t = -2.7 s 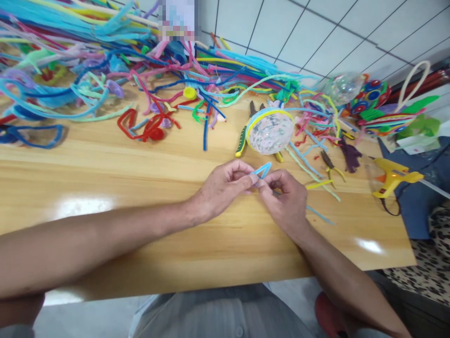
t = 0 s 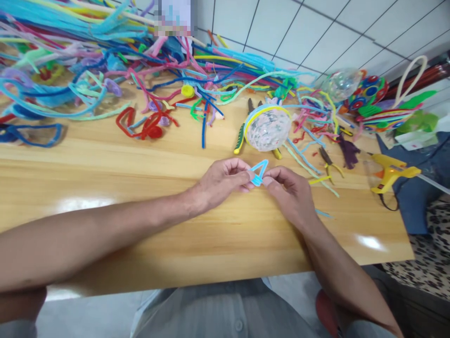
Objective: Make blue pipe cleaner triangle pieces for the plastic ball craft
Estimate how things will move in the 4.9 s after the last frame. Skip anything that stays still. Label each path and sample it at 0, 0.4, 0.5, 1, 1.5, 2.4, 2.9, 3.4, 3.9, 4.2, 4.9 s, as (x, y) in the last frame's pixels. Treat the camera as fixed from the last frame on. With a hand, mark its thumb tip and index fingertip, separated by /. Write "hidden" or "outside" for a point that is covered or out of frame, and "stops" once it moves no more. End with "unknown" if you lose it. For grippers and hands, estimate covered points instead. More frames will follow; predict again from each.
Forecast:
light blue pipe cleaner with triangle end: (259, 174) (261, 174) (260, 175) (258, 174) (309, 112) (385, 31) (371, 39) (352, 52) (355, 51) (361, 48) (386, 40)
left hand: (256, 177)/(252, 177) (262, 187)/(254, 182) (264, 188)/(254, 184) (264, 179)/(253, 180) (345, 109)/(288, 134) unknown
right hand: (264, 178)/(263, 185) (262, 182)/(269, 190) (264, 182)/(269, 190) (278, 182)/(276, 178) (348, 167)/(341, 160) (423, 33)/(391, 59) (393, 43)/(363, 75) (374, 53)/(344, 79) (388, 48)/(350, 84) (446, 18)/(353, 88) unknown

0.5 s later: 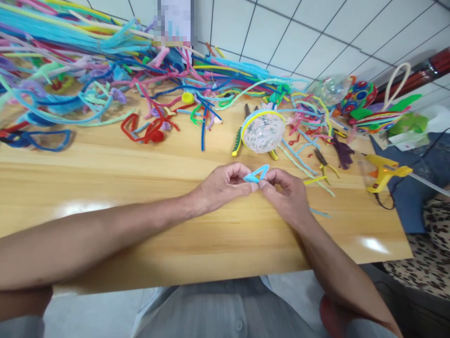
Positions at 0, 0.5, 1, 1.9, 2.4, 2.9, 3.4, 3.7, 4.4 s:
light blue pipe cleaner with triangle end: (257, 176) (255, 174) (291, 116) (350, 50) (340, 56) (327, 66) (328, 66) (332, 64) (347, 59)
left hand: (260, 187)/(251, 183) (260, 178)/(250, 180) (316, 114)/(276, 135) (385, 30)/(326, 89) (382, 47)/(319, 90) (361, 58)/(314, 98) (357, 72)/(315, 101) (350, 73)/(310, 100) (380, 72)/(323, 104)
right hand: (260, 182)/(266, 190) (273, 181)/(271, 177) (328, 163)/(321, 156) (380, 52)/(360, 72) (358, 60)/(338, 84) (344, 67)/(324, 87) (353, 64)/(328, 92) (390, 43)/(330, 95) unknown

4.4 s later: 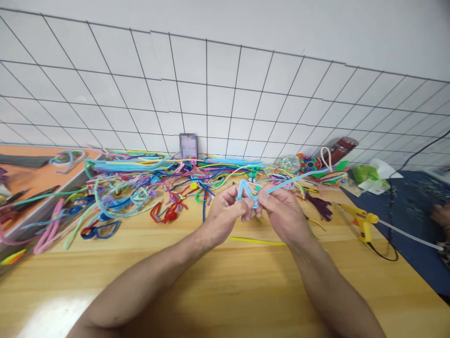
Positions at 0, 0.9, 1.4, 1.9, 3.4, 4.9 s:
left hand: (257, 200)/(251, 204) (256, 199)/(250, 204) (258, 202)/(253, 205) (257, 200)/(252, 203) (254, 191)/(249, 196) (256, 197)/(261, 192)
right hand: (259, 194)/(259, 208) (265, 204)/(260, 199) (264, 205)/(258, 200) (262, 203)/(257, 197) (251, 199)/(256, 207) (253, 199)/(254, 207)

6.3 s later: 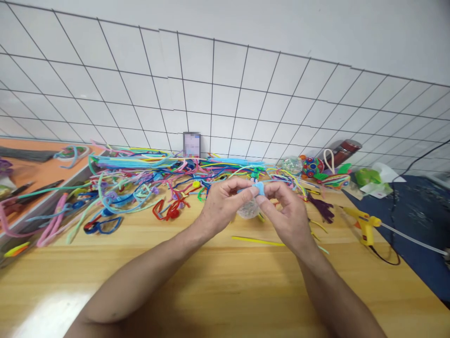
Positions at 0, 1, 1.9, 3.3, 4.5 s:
light blue pipe cleaner with triangle end: (259, 190) (246, 176) (254, 187) (251, 182) (256, 196)
left hand: (262, 191)/(258, 190) (244, 171)/(241, 174) (256, 185)/(252, 188) (254, 182)/(246, 196) (258, 198)/(254, 207)
right hand: (259, 196)/(261, 198) (258, 187)/(255, 187) (256, 191)/(255, 197) (255, 190)/(256, 190) (257, 193)/(259, 197)

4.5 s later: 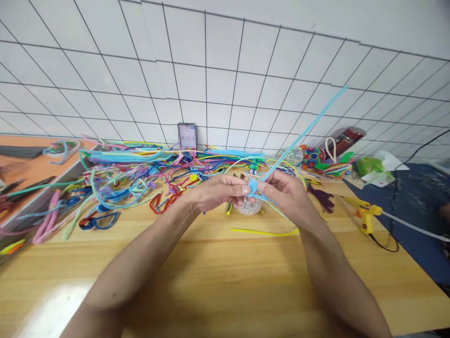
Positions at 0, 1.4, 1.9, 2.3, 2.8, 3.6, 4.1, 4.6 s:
light blue pipe cleaner with triangle end: (255, 188) (254, 190) (255, 187) (249, 180) (249, 177) (252, 177) stops
left hand: (256, 190)/(252, 199) (258, 193)/(252, 198) (254, 188)/(251, 194) (251, 181)/(245, 187) (251, 176)/(246, 182) (255, 179)/(252, 181) (253, 174)/(249, 180) (254, 175)/(254, 181)
right hand: (256, 185)/(258, 189) (257, 184)/(260, 191) (260, 181)/(256, 181) (256, 184)/(251, 183) (251, 190)/(246, 183) (253, 189)/(248, 184) (264, 179)/(264, 173) (254, 183)/(254, 185)

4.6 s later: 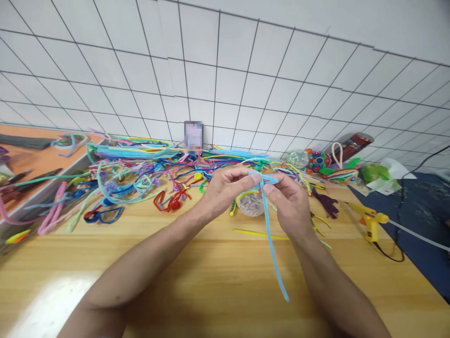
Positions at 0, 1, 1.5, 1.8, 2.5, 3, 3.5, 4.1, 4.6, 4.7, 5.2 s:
left hand: (265, 177)/(263, 182) (268, 183)/(264, 185) (272, 189)/(263, 185) (269, 186)/(261, 184) (268, 185)/(258, 186) (262, 173)/(256, 187) (264, 180)/(253, 185) (265, 179)/(252, 187) (265, 180)/(252, 187) (264, 180)/(252, 187) (265, 182)/(255, 188)
right hand: (263, 185)/(262, 186) (257, 189)/(258, 188) (258, 189)/(261, 190) (259, 189)/(259, 188) (257, 190)/(258, 193) stops

